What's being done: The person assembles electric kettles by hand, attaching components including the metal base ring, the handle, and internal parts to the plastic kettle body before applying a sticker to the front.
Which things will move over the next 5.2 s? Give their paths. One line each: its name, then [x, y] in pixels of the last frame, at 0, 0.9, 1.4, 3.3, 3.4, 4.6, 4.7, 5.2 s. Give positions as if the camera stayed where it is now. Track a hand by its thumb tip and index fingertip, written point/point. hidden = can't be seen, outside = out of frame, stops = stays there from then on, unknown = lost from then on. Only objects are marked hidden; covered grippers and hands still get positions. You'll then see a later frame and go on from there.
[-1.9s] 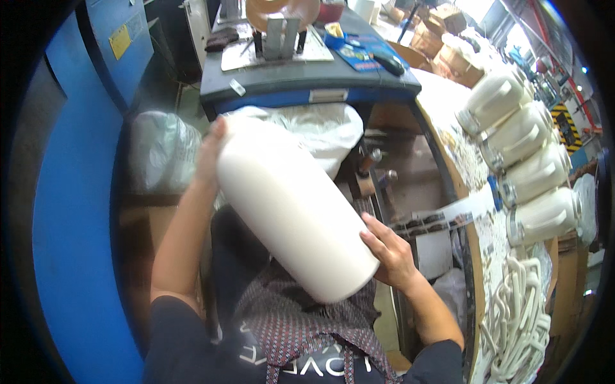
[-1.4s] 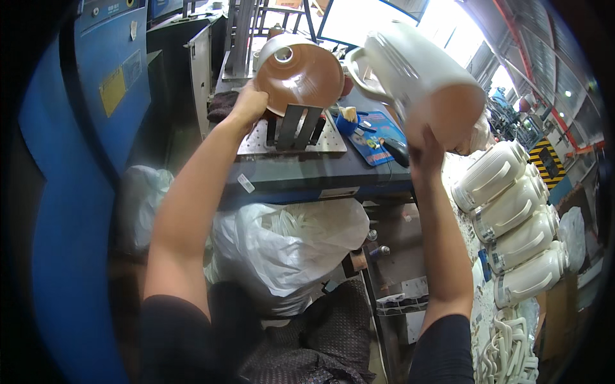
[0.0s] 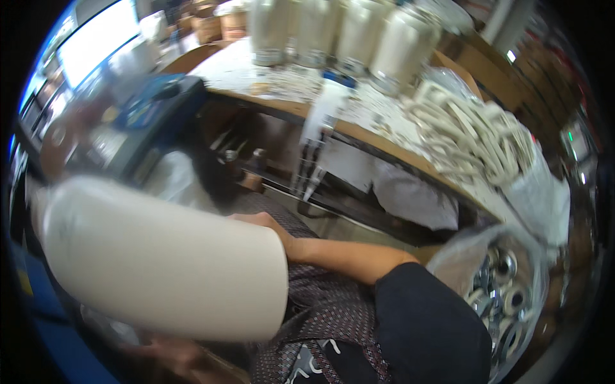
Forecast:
cream plastic kettle body: [163, 259] [208, 273] [210, 288] [194, 286] [195, 281] [215, 273] [221, 269] [235, 323]
chrome and cream base ring: hidden [488, 258] [488, 220] [256, 228] [248, 229] [266, 224] [278, 218] hidden
left hand: [158, 360]/[116, 334] [119, 272]/[129, 256] [126, 298]/[135, 283] [128, 353]/[127, 324] [130, 347]/[132, 321] [160, 326]/[161, 305] [161, 332]/[155, 307] outside
right hand: [231, 246]/[213, 231] [479, 244]/[484, 250] [480, 208]/[480, 203] [292, 237]/[267, 214] [286, 256]/[266, 217] [289, 270]/[287, 222] [297, 266]/[294, 215] [233, 264]/[238, 269]

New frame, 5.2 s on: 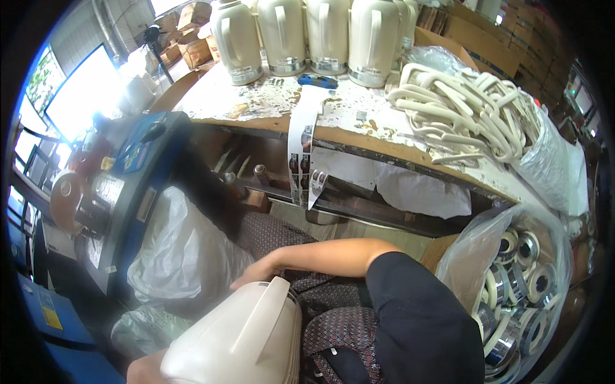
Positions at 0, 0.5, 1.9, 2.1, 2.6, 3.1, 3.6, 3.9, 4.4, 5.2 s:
cream plastic kettle body: [240, 341] [196, 298] [246, 308] [244, 329] [200, 330] [213, 324] [204, 319] [214, 328] [188, 337] [263, 310]
cream U-shaped carry handle: hidden [402, 83] [235, 262] [217, 366] [181, 255] [174, 239] [137, 274] [168, 295] [169, 284] [196, 230]
left hand: outside [159, 317]/[154, 317] [252, 312]/[207, 294] [250, 343]/[217, 334] [248, 349]/[215, 355] [261, 355]/[230, 356] [219, 341]/[187, 337] [204, 307]/[195, 288] [213, 308]/[200, 289] [199, 302]/[216, 297]
right hand: [232, 287]/[242, 290] [401, 77]/[393, 64] [279, 309]/[268, 302] [232, 320]/[213, 294] [230, 249]/[240, 273] [227, 259]/[226, 275] [212, 294]/[204, 288] [214, 269]/[205, 262] [220, 309]/[214, 306] [261, 321]/[252, 319]

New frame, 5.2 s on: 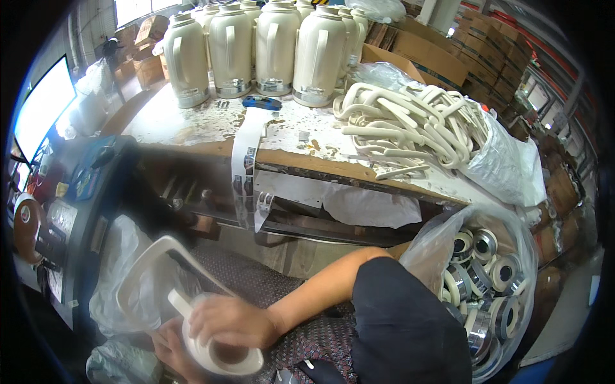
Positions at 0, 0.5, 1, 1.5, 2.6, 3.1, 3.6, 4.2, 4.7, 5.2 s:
cream plastic kettle body: [221, 336] [168, 377] [271, 75] [325, 55] [317, 62] stops
chrome and cream base ring: hidden hidden [268, 140] [319, 99] [312, 103] stops
cream U-shaped carry handle: [144, 261] hidden [338, 27] [367, 52] [362, 48] stops
small dark printed sticker: hidden hidden hidden hidden [257, 164] [236, 242] [222, 317] [219, 318] [221, 320] [227, 310]
left hand: [160, 332]/[176, 326] [105, 346]/[124, 351] [220, 320]/[219, 317] [227, 320]/[223, 317] [228, 316]/[222, 312] [196, 307]/[204, 300] [221, 316]/[220, 312] [217, 318]/[218, 317] [218, 317]/[219, 315] [171, 377]/[167, 377]
right hand: [222, 347]/[213, 346] [183, 356]/[176, 343] [293, 77]/[296, 83] [303, 82]/[325, 73] [260, 159]/[259, 155] [226, 314]/[222, 311] [224, 310]/[223, 306] [222, 312]/[209, 297] [223, 311]/[222, 306] [238, 302]/[234, 300]

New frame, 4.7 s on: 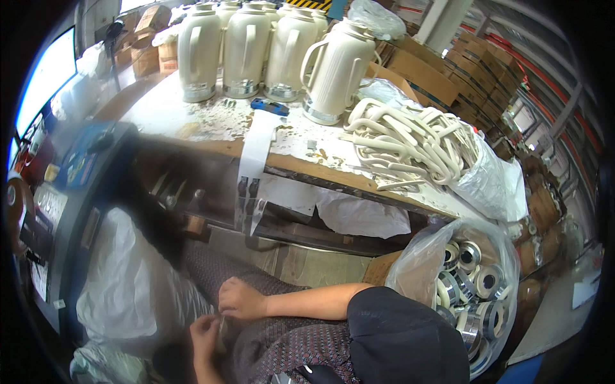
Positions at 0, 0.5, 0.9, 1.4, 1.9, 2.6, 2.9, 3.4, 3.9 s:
small dark printed sticker: [221, 324] [231, 315] [222, 308] [128, 268] [229, 318] [225, 338] [219, 342] [237, 343] [255, 343]
cream plastic kettle body: hidden outside outside outside [173, 330] [172, 327] [168, 331] [169, 331] [172, 334]
left hand: [217, 321]/[218, 320] [166, 383]/[162, 383] outside outside [229, 360]/[222, 339] [230, 357]/[213, 348] [252, 358]/[218, 351] [257, 354]/[228, 347] [252, 355]/[222, 351]
right hand: [225, 316]/[225, 310] [244, 307]/[241, 305] [233, 295]/[230, 294] [178, 318]/[150, 266] [248, 328]/[222, 311] [254, 333]/[233, 328] [222, 338]/[200, 338] [229, 348]/[208, 357] [249, 332]/[245, 328]

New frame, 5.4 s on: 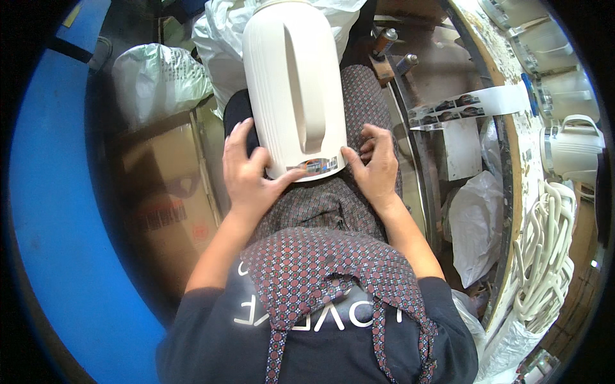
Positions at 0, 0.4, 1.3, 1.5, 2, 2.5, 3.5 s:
cream plastic kettle body: [294, 91] [289, 84] [326, 167] [329, 175] [308, 98] [308, 93] [301, 129]
small white plastic ring insert: hidden hidden [282, 95] [302, 109] [347, 75] outside [385, 143]
left hand: [294, 168]/[268, 160] [269, 119]/[238, 71] [336, 114]/[352, 24] [345, 124]/[368, 35] [343, 145]/[322, 58] [330, 114]/[281, 41] [292, 149]/[274, 137]
right hand: [340, 153]/[361, 132] [308, 130]/[326, 90] [273, 145]/[300, 120] [291, 164]/[321, 143] [327, 139]/[341, 125] outside [377, 152]/[384, 152]

